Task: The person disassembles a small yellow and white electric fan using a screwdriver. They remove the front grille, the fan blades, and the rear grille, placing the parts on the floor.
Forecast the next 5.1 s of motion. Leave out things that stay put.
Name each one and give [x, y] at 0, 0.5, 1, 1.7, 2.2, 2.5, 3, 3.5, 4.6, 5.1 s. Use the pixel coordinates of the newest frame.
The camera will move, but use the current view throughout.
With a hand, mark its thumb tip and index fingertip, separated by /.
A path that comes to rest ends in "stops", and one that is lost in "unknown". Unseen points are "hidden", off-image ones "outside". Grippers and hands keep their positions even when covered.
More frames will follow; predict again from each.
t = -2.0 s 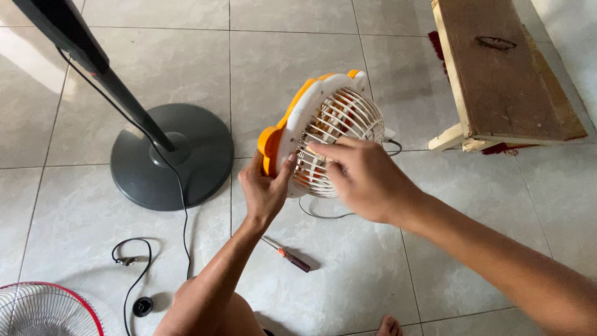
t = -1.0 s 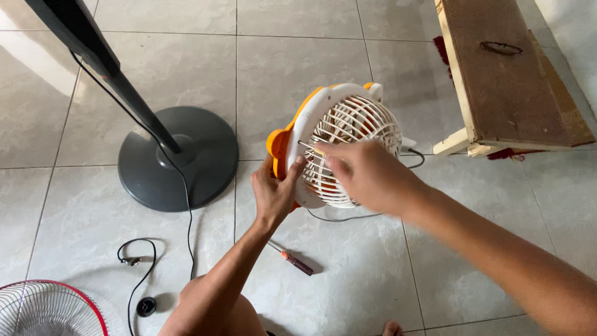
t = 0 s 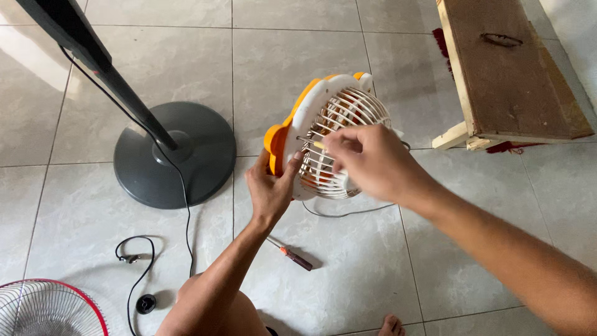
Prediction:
small yellow and white fan: [331, 133] [332, 135] [334, 138] [332, 137] [332, 136] [331, 136] [336, 142] [359, 156] [351, 157] [335, 155]
yellow and clear-handled screwdriver: [319, 145] [322, 146] [324, 145] [322, 145] [320, 145] [320, 144] [359, 137] [417, 94] [346, 146] [310, 194]
left hand: [301, 156]/[289, 147] [301, 154]/[290, 147] [306, 156]/[295, 150] [302, 153]/[292, 147] [300, 155]/[289, 148] [300, 155]/[289, 148] [300, 159]/[290, 149] [299, 168]/[296, 162] [320, 178]/[305, 163] [321, 188]/[307, 156]
right hand: [324, 154]/[325, 147] [329, 154]/[333, 143] [332, 158]/[341, 146] [340, 148]/[337, 149] [337, 155]/[334, 147] [333, 159]/[331, 146] [365, 153]/[373, 138] [409, 120]/[429, 121] [335, 203]/[368, 140] [326, 195]/[343, 188]

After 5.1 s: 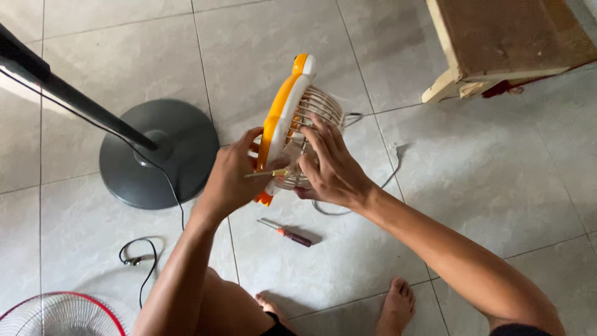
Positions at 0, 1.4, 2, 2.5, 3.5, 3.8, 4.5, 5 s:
small yellow and white fan: [297, 129] [321, 126] [315, 120] [301, 109] [289, 97] [290, 103] stops
yellow and clear-handled screwdriver: [281, 173] [302, 154] [294, 152] [287, 145] [273, 136] [281, 139] [287, 144] [285, 134]
left hand: [283, 166]/[266, 135] [277, 147]/[269, 143] [274, 145]/[266, 141] [269, 139]/[256, 122] [257, 133]/[239, 116] [261, 135]/[240, 113] [266, 139]/[246, 117] [270, 133]/[253, 112]
right hand: [298, 171]/[313, 162] [314, 170]/[316, 154] [305, 168]/[306, 153] [308, 147]/[303, 164] [282, 146]/[288, 148] [300, 144]/[295, 150] [309, 144]/[294, 146] [294, 142]/[298, 136]

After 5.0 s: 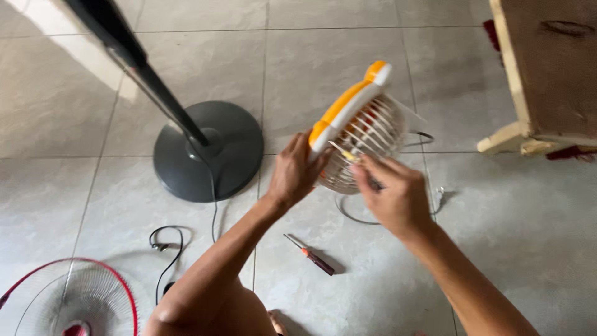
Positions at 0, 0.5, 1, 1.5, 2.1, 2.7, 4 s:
small yellow and white fan: [359, 129] [351, 130] [354, 128] [350, 126] [347, 124] [344, 122] [342, 164]
yellow and clear-handled screwdriver: [350, 156] [341, 150] [341, 150] [341, 148] [339, 149] [336, 150] [439, 144]
left hand: [329, 152]/[316, 129] [323, 145]/[311, 127] [320, 144]/[309, 131] [316, 141]/[306, 125] [316, 145]/[305, 126] [312, 144]/[299, 124] [310, 143]/[306, 138]
right hand: [358, 166]/[361, 160] [347, 162]/[349, 154] [346, 166]/[351, 155] [353, 159]/[353, 157] [347, 161]/[357, 157] [342, 162]/[349, 156] [404, 152]/[406, 158]

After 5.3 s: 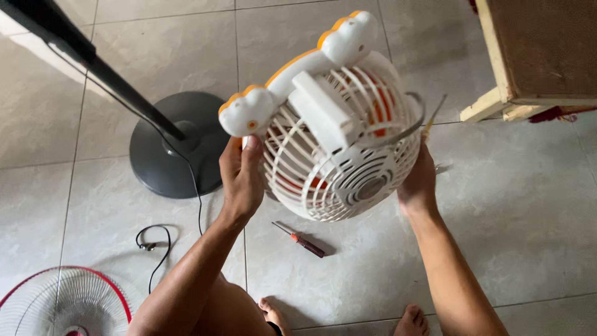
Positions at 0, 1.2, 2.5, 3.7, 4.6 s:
small yellow and white fan: [331, 126] [345, 179] [326, 146] [327, 139] [313, 133]
yellow and clear-handled screwdriver: [426, 131] [449, 109] [313, 150] [318, 144] [310, 137]
left hand: [250, 139]/[259, 127] [293, 144]/[301, 143] [301, 144]/[278, 116] [301, 138]/[277, 113] [292, 139]/[263, 112]
right hand: [413, 142]/[394, 130] [409, 128]/[430, 135] [321, 160]/[331, 176] [332, 155]/[331, 149] [325, 143]/[326, 155]

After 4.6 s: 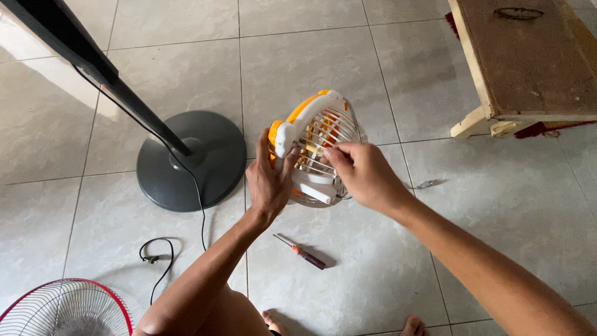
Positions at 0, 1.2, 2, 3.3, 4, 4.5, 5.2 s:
small yellow and white fan: [315, 146] [314, 141] [315, 139] [314, 138] [310, 140] [311, 141] [328, 143]
yellow and clear-handled screwdriver: [313, 148] [317, 154] [315, 151] [311, 156] [307, 151] [307, 151] [403, 140]
left hand: [296, 150]/[271, 127] [296, 149]/[268, 124] [295, 151]/[266, 125] [294, 152]/[262, 125] [290, 148]/[261, 124] [288, 147]/[261, 124] [277, 159]/[253, 134]
right hand: [327, 153]/[328, 164] [334, 148]/[330, 168] [324, 154]/[328, 165] [317, 173]/[321, 156] [317, 172]/[331, 161] [317, 165]/[323, 150] [394, 141]/[374, 131]

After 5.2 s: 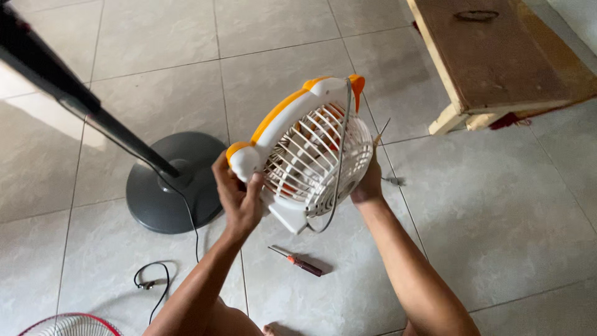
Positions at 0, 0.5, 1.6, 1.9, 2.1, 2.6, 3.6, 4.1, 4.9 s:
small yellow and white fan: [306, 151] [316, 175] [305, 162] [299, 163] stops
yellow and clear-handled screwdriver: [377, 141] [386, 142] [298, 157] [300, 166] [297, 167] [290, 165] [303, 161] stops
left hand: [258, 170]/[233, 149] [277, 191]/[269, 173] [275, 161]/[264, 146] [269, 159]/[259, 148] [268, 159]/[258, 148] [270, 158]/[257, 146] [279, 159]/[262, 147] stops
right hand: [369, 143]/[350, 135] [373, 145]/[353, 144] [314, 178]/[316, 159] [309, 182]/[311, 165] [304, 182]/[306, 167] [304, 173]/[292, 182] [319, 155]/[319, 183] [309, 168]/[314, 176] [314, 163]/[320, 182]

